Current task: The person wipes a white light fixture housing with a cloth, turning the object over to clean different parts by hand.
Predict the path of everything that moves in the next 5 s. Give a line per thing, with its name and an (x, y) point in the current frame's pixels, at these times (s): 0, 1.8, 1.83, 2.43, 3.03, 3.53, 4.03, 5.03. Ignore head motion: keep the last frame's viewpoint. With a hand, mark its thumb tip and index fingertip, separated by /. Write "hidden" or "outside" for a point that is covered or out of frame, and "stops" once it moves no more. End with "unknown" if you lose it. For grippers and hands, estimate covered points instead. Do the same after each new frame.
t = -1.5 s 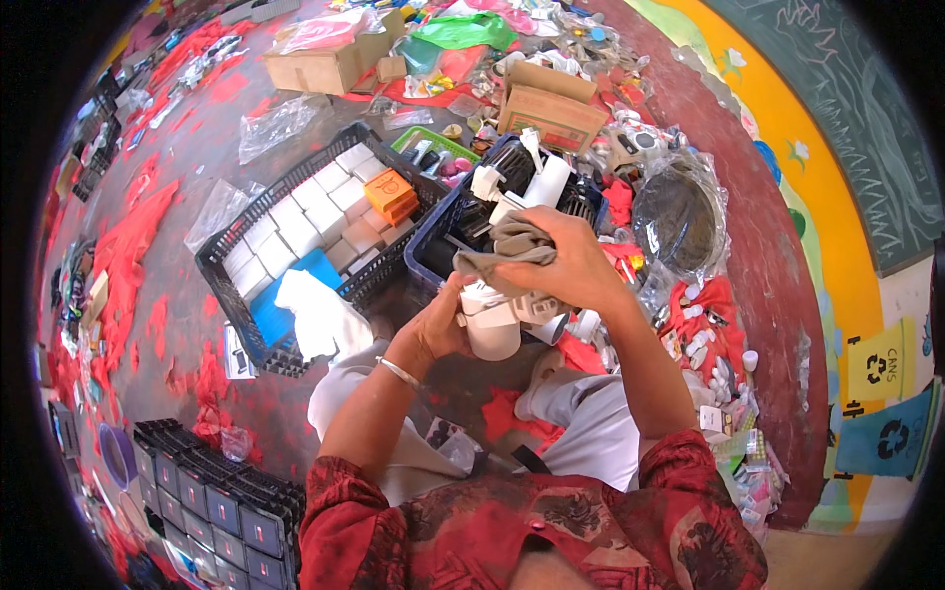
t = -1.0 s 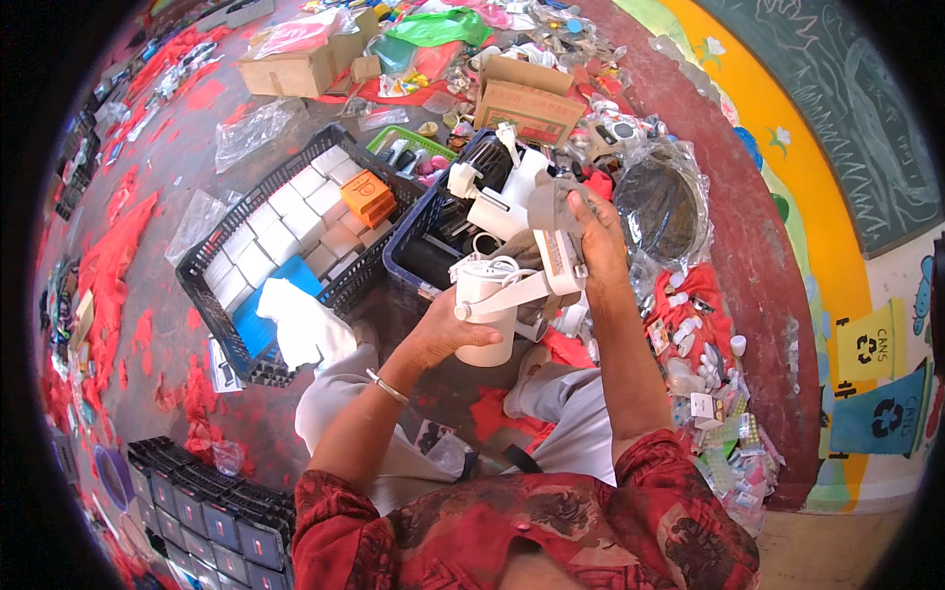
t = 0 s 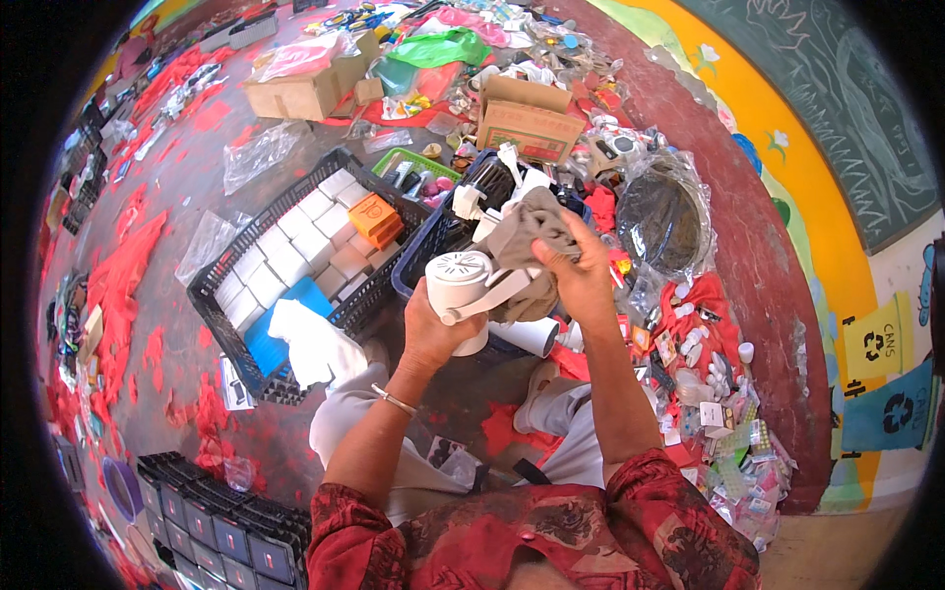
white track light fixture: (465, 292) (458, 282) (458, 282) (447, 267) (443, 266) (462, 273) (462, 283) (457, 291)
grey-brown cloth: (530, 248) (562, 255) (548, 252) (559, 297) (585, 270) (583, 248) (508, 245) (631, 167)
left hand: (485, 310)/(453, 275) (454, 305)/(467, 275) (456, 305)/(467, 274) (463, 291)/(422, 266) (459, 296)/(405, 255) (463, 296)/(424, 252) (475, 317)/(439, 267) (472, 323)/(425, 266)
right hand: (532, 244)/(540, 206) (552, 258)/(575, 215) (543, 260)/(562, 218) (553, 240)/(572, 211) (606, 242)/(605, 211) (625, 216)/(638, 174) (510, 246)/(526, 186) (657, 149)/(641, 124)

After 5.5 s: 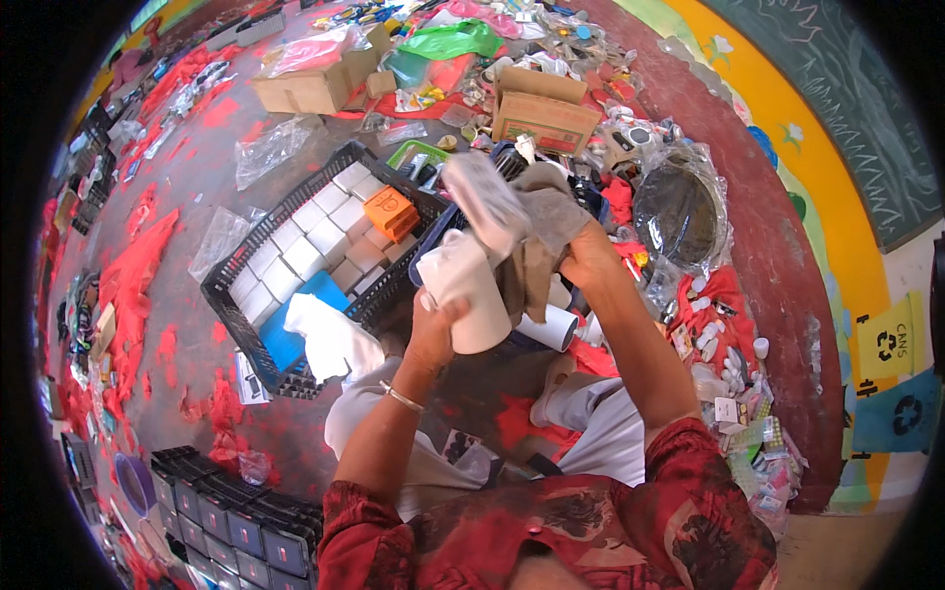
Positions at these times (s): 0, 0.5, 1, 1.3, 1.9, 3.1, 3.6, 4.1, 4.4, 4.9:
white track light fixture: (468, 280) (456, 253) (484, 271) (450, 263) (461, 264) (466, 240) (470, 255) (473, 257) (482, 267) (472, 272)
grey-brown cloth: (542, 236) (504, 265) (517, 263) (560, 264) (544, 234) (489, 269) (522, 291) (527, 296) (582, 289) (579, 267)
left hand: (460, 298)/(462, 263) (479, 279)/(474, 255) (493, 289)/(494, 267) (445, 262)/(461, 249) (466, 272)/(476, 252) (484, 277)/(485, 253) (491, 274)/(459, 242) (487, 279)/(453, 254) (471, 267)/(490, 262) (437, 261)/(499, 266)
right hand: (548, 197)/(531, 190) (517, 251)/(532, 215) (518, 256)/(522, 228) (584, 245)/(594, 217) (573, 230)/(574, 196) (496, 267)/(506, 231) (532, 280)/(516, 260) (541, 266)/(522, 261) (625, 267)/(597, 252) (613, 253)/(590, 233)

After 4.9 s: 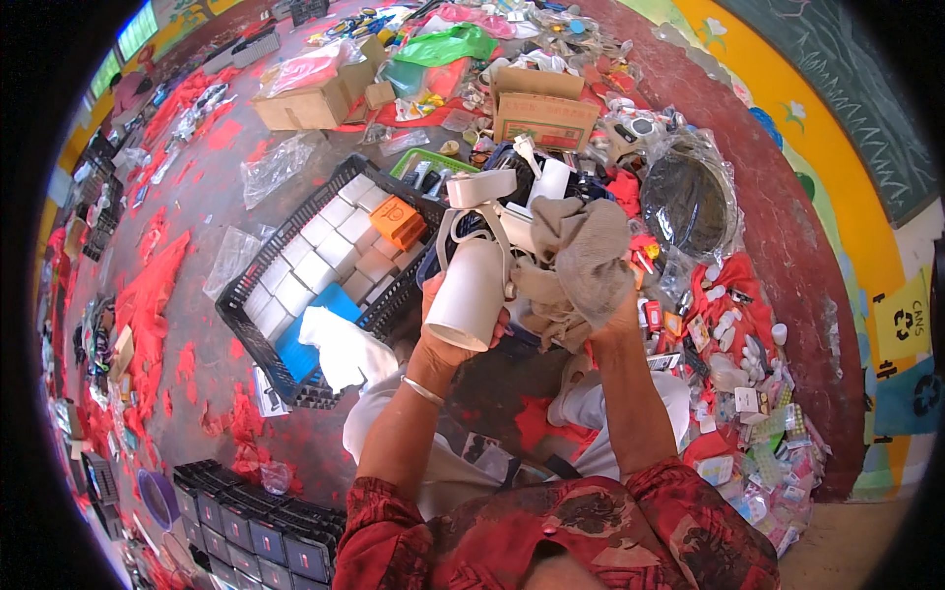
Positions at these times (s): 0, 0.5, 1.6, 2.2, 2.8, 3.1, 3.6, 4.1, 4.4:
white track light fixture: (472, 277) (493, 291) (540, 287) (565, 324) (570, 332) (575, 332) (554, 362) (557, 295) (529, 284)
grey-brown cloth: (579, 265) (565, 287) (617, 272) (577, 263) (583, 275) (579, 282) (557, 300) (604, 296) (566, 295)
left hand: (438, 269)/(499, 270) (456, 274)/(508, 282) (504, 299)/(541, 276) (519, 324)/(559, 309) (521, 327)/(561, 319) (533, 328)/(565, 327) (507, 326)/(556, 334) (487, 275)/(543, 286) (513, 289)/(534, 279)
right hand: (612, 249)/(588, 230) (586, 249)/(560, 237) (643, 243)/(630, 234) (622, 260)/(601, 253) (618, 265)/(597, 258) (614, 270)/(594, 262) (585, 270)/(569, 258) (575, 277)/(565, 266) (555, 289)/(562, 275)

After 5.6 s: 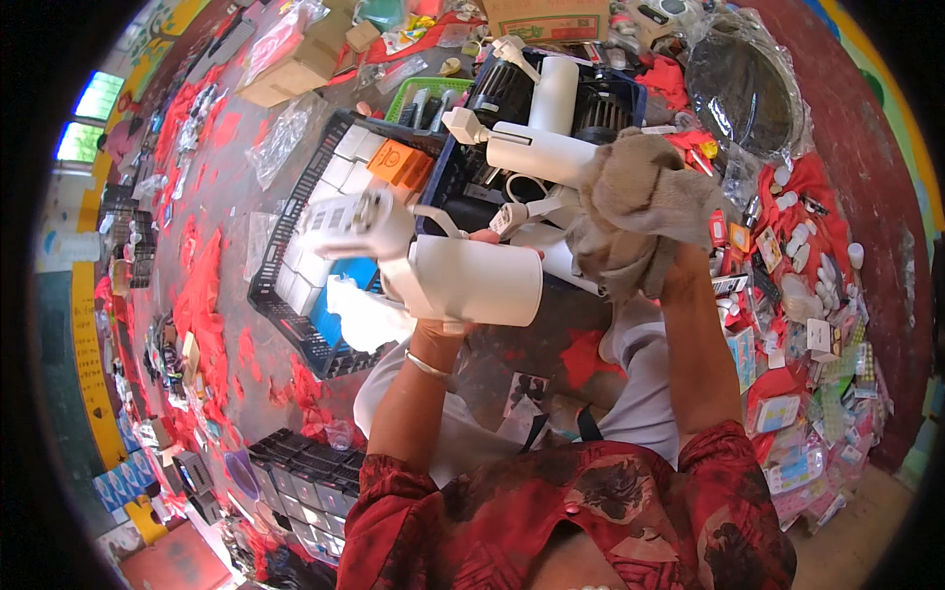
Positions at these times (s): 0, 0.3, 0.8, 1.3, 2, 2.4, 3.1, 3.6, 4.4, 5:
white track light fixture: (458, 277) (445, 242) (457, 244) (433, 239) (465, 201) (449, 200) (464, 204) (516, 202) (458, 248) (403, 219)
grey-brown cloth: (635, 206) (499, 259) (578, 221) (590, 210) (537, 253) (527, 269) (550, 242) (567, 252) (517, 216) (463, 258)
left hand: (403, 251)/(488, 230) (405, 247)/(461, 206) (395, 247)/(470, 205) (381, 244)/(460, 194) (509, 268)/(470, 187) (496, 260)/(475, 198) (501, 241)/(463, 212) (520, 254)/(477, 200) (399, 218)/(434, 206) (403, 221)/(419, 222)
right hand: (617, 202)/(629, 173) (517, 284)/(503, 250) (566, 236)/(568, 186) (608, 194)/(603, 166) (528, 219)/(516, 200) (525, 223)/(514, 223) (560, 221)/(556, 202) (543, 211)/(535, 184) (492, 228)/(497, 234) (475, 285)/(486, 245)

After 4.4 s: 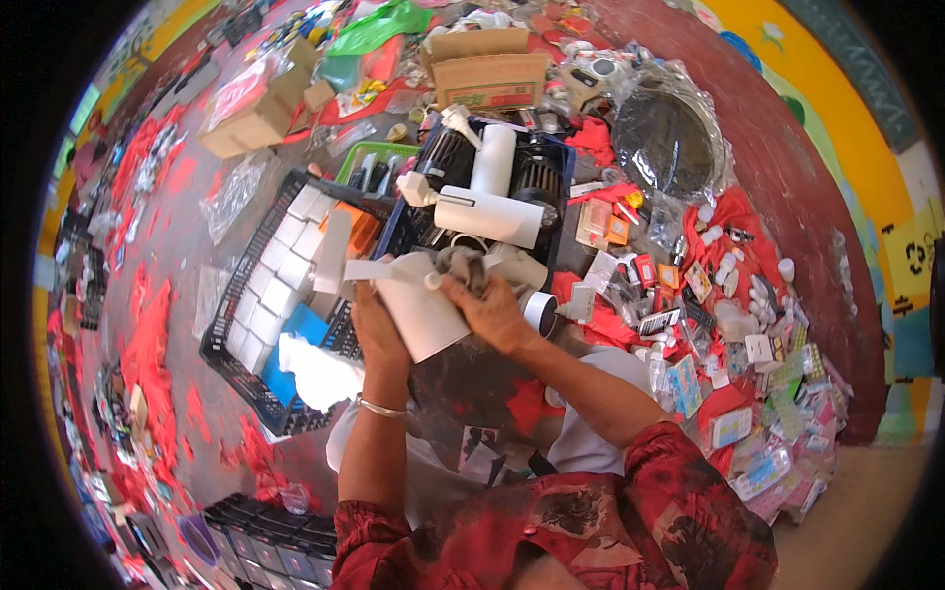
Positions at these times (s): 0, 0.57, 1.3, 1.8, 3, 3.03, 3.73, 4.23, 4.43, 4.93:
white track light fixture: (413, 299) (362, 273) (399, 269) (426, 268) (395, 269) (396, 267) (432, 249) (422, 269) (421, 272) (461, 294)
grey-brown cloth: (467, 268) (421, 306) (463, 281) (489, 306) (500, 294) (499, 293) (491, 302) (513, 283) (468, 276) (560, 252)
left hand: (360, 272)/(390, 262) (363, 275)/(376, 277) (386, 285)/(381, 272) (386, 276)/(400, 274) (354, 275)/(373, 277) (356, 273)/(375, 275) (357, 268)/(381, 261) (412, 283)/(411, 253) (446, 299)/(424, 251) (456, 333)/(448, 266)
right hand: (445, 279)/(448, 286) (432, 330)/(441, 295) (442, 287)/(441, 267) (478, 254)/(470, 257) (490, 275)/(493, 253) (486, 273)/(489, 251) (482, 258)/(490, 256) (534, 216)/(527, 208) (467, 273)/(468, 250) (563, 216)/(561, 208)

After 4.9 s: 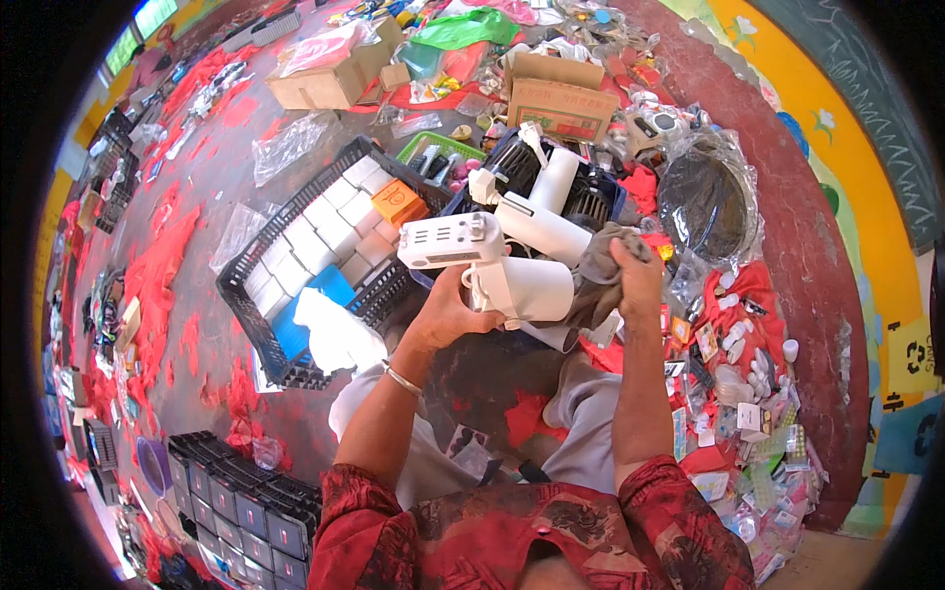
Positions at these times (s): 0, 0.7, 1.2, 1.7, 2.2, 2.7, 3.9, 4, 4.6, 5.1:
white track light fixture: (514, 285) (498, 290) (490, 283) (490, 289) (497, 284) (486, 301) (497, 290) (497, 286) (488, 296) (511, 303)
grey-brown cloth: (602, 273) (579, 274) (529, 304) (523, 306) (594, 268) (532, 290) (547, 259) (559, 264) (544, 291) (544, 281)
left hand: (503, 317)/(505, 258) (497, 322)/(493, 269) (492, 307)/(467, 244) (496, 317)/(481, 261) (505, 324)/(501, 266) (501, 347)/(512, 286) (493, 332)/(485, 278) (491, 328)/(481, 267) (474, 333)/(463, 284) (501, 339)/(491, 299)
right hand: (612, 241)/(611, 235) (589, 240)/(590, 223) (534, 249)/(549, 222) (548, 291)/(512, 239) (618, 232)/(624, 194) (507, 221)/(507, 216) (541, 200)/(536, 195) (562, 197)/(560, 196) (567, 236)/(568, 234) (542, 269)/(538, 246)

